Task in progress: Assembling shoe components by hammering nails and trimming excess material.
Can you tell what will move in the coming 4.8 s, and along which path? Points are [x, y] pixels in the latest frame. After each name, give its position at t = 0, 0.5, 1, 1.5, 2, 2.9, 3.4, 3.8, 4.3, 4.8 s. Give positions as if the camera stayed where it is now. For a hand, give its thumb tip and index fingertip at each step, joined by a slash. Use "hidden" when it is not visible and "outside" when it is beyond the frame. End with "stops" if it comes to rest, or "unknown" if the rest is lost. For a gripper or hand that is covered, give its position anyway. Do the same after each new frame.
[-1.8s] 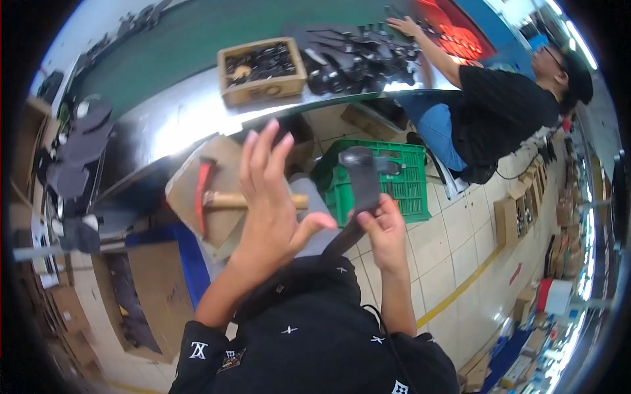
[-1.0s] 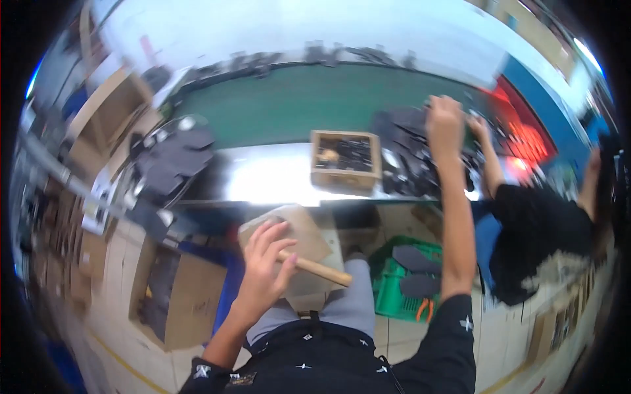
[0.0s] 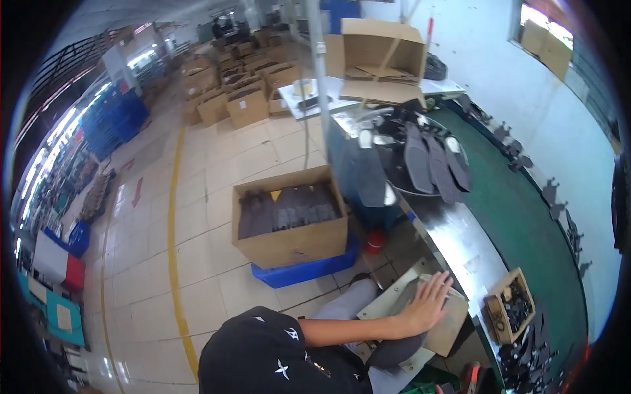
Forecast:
red-headed hammer with wooden handle: [471, 380] outside [439, 393] [471, 388] [461, 386] [460, 303] [449, 306] [472, 310] [488, 348] [471, 329]
dark heeled shoe sole: [400, 345] [414, 334] [414, 334] [414, 334] [414, 334] [406, 333] [404, 339] [406, 336] [404, 338] [404, 341]
small black heel tip with pin: hidden hidden [506, 278] [460, 368] [443, 367] [448, 299] [445, 300] [443, 300] stops
left hand: [444, 306]/[451, 279] [498, 280]/[501, 279] [507, 281]/[509, 275] [447, 365]/[452, 373] [434, 366]/[455, 348] [442, 308]/[448, 298] [437, 309]/[444, 298] [437, 307]/[444, 297] [435, 312]/[450, 287] [437, 308]/[445, 296]
right hand: [430, 393]/[438, 388] [428, 393]/[424, 393] [438, 390]/[436, 387] [466, 374]/[468, 364] [444, 374]/[446, 367] [454, 310]/[462, 298] [446, 315]/[455, 300] [456, 325]/[468, 313] [461, 363]/[486, 345] [462, 345]/[478, 327]

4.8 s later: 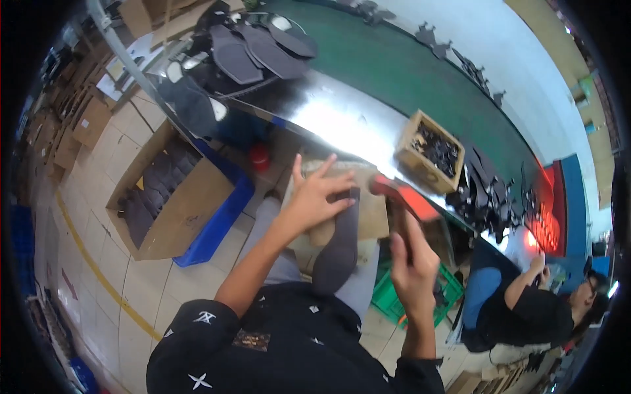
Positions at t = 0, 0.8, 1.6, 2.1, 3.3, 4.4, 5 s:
red-headed hammer with wooden handle: [400, 209] [357, 228] [357, 228] [357, 228] [357, 228] [418, 281] [474, 251]
dark heeled shoe sole: [339, 247] [337, 341] [359, 312] hidden hidden hidden hidden
dark heeled shoe sole: hidden hidden hidden hidden [322, 247] [361, 248] [361, 248]
small black heel tip with pin: [354, 192] [361, 295] [423, 275] hidden hidden hidden hidden
left hand: [349, 198]/[351, 182] [358, 311]/[360, 330] [349, 312]/[362, 300] outside [345, 210]/[336, 155] [404, 130]/[406, 126] [423, 244]/[425, 256]
right hand: [400, 232]/[406, 205] [387, 294]/[340, 290] [438, 273]/[418, 261] [450, 266]/[437, 260] [367, 225]/[405, 193] [407, 284]/[400, 280] [437, 251]/[440, 236]

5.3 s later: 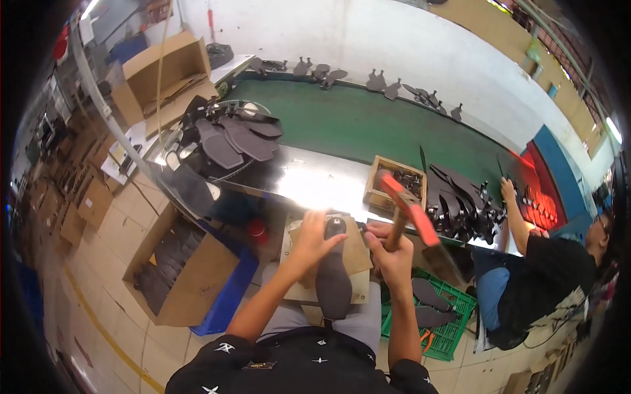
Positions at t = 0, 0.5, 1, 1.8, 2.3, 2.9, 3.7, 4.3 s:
red-headed hammer with wooden handle: [401, 219] [340, 213] [339, 214] [369, 227] [405, 239] [375, 236] [326, 266] [326, 266]
dark heeled shoe sole: [333, 272] [338, 275] [339, 279] [337, 278] [338, 280] [340, 283] [325, 379] [313, 355]
small black heel tip with pin: [362, 228] hidden hidden [337, 227] [337, 230] [337, 233] [350, 340] [321, 304]
left hand: [340, 231]/[330, 208] [338, 234]/[338, 223] [335, 236]/[338, 222] [337, 236]/[339, 224] [337, 245]/[323, 202] [334, 241]/[336, 227] [332, 356]/[343, 366] [320, 316]/[329, 324]
right hand: [368, 237]/[370, 231] [345, 228]/[345, 219] [345, 230]/[343, 220] [366, 261]/[374, 235] [390, 275]/[398, 243] [371, 266]/[372, 248] [345, 351]/[342, 334] [454, 281]/[448, 285]

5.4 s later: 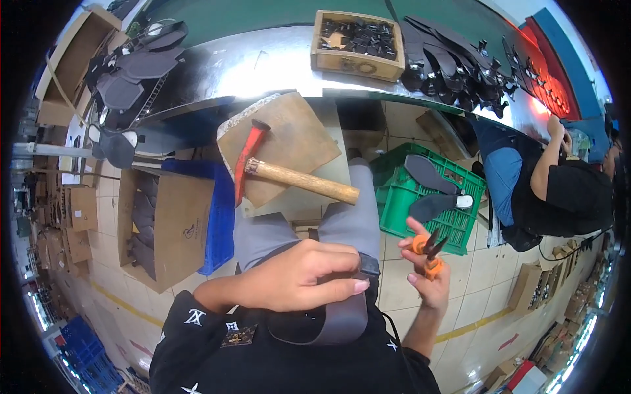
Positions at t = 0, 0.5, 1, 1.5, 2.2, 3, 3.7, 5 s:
orange-handled pliers: [430, 254] [375, 264] [338, 269] [320, 277] [323, 268] [323, 277] [401, 245] [441, 238]
dark heeled shoe sole: [340, 315] [292, 318] [268, 314] [258, 317] [269, 318] [267, 315] [284, 321] [437, 214]
small black heel tip with pin: [369, 265] [344, 271] [328, 266] [321, 270] [322, 268] [316, 259] [334, 278] hidden
left hand: [358, 290]/[362, 281] [328, 296]/[329, 281] [312, 291]/[312, 277] [304, 295]/[309, 278] [312, 292]/[307, 284] [312, 288]/[298, 284] [319, 301]/[328, 293] [437, 210]/[439, 166]
right hand: [420, 279]/[410, 271] [425, 281]/[407, 265] [413, 292]/[401, 274] [378, 320]/[410, 286] [371, 317]/[386, 265] [367, 310]/[383, 280] [443, 257]/[427, 264] [446, 208]/[448, 207]

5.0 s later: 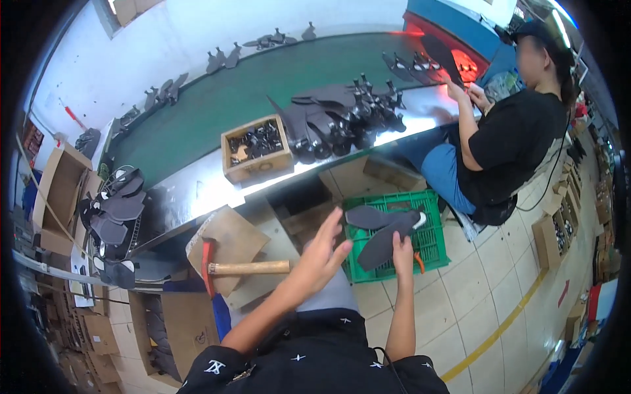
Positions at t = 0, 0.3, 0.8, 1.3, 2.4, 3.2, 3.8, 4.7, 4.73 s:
red-headed hammer with wooden handle: [231, 268] [231, 268] [231, 268] [260, 260] [342, 211] [218, 200] [208, 216] [215, 226] [221, 222]
dark heeled shoe sole: hidden [360, 111] [212, 212] [216, 284] [222, 272] [243, 272] stops
small black heel tip with pin: hidden hidden hidden hidden [228, 147] [211, 222] [210, 232] [218, 231] [218, 232]
left hand: [349, 245]/[338, 211] [310, 271]/[310, 249] [199, 264]/[148, 219] [188, 252]/[187, 234] [226, 142]/[226, 144] [219, 231]/[211, 224] [217, 236]/[209, 225] [225, 245]/[190, 219] [226, 245]/[194, 219]
right hand: [394, 235]/[399, 233] [358, 124]/[378, 116] [218, 220]/[184, 221] [305, 268]/[288, 252] [319, 216]/[314, 216] [211, 224]/[211, 215] [211, 229]/[209, 218] [211, 243]/[204, 226] [215, 244]/[208, 227]

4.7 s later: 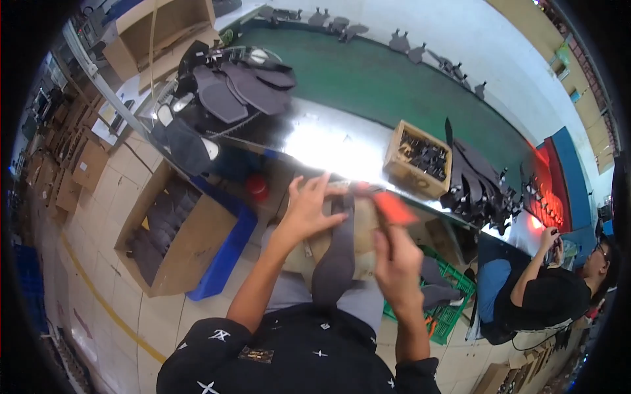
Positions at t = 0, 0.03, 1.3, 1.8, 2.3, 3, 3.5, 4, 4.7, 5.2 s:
red-headed hammer with wooden handle: [387, 212] [406, 218] [360, 230] stops
dark heeled shoe sole: [336, 256] [336, 256] [330, 388] outside [335, 387] [337, 354] [339, 332] [179, 156] [207, 95] [255, 94]
dark heeled shoe sole: hidden hidden hidden hidden hidden hidden hidden hidden [512, 210] [529, 166]
small black heel tip with pin: [348, 200] [347, 201] [367, 356] [360, 357] [362, 345] hidden hidden hidden hidden hidden
left hand: [342, 216]/[331, 166] [343, 217]/[334, 169] [346, 370]/[357, 372] [341, 373]/[342, 369] [345, 362]/[346, 350] [349, 326]/[353, 311] [357, 308]/[367, 287] [163, 141]/[163, 136] [165, 99]/[163, 99] [201, 89]/[202, 68]
right hand: [380, 228]/[386, 207] [392, 235]/[396, 214] [365, 367]/[358, 340] [369, 366]/[356, 342] [355, 366]/[341, 323] [355, 312]/[343, 300] [369, 300]/[363, 281] [529, 380]/outside [527, 227]/[525, 218] [540, 162]/[545, 154]

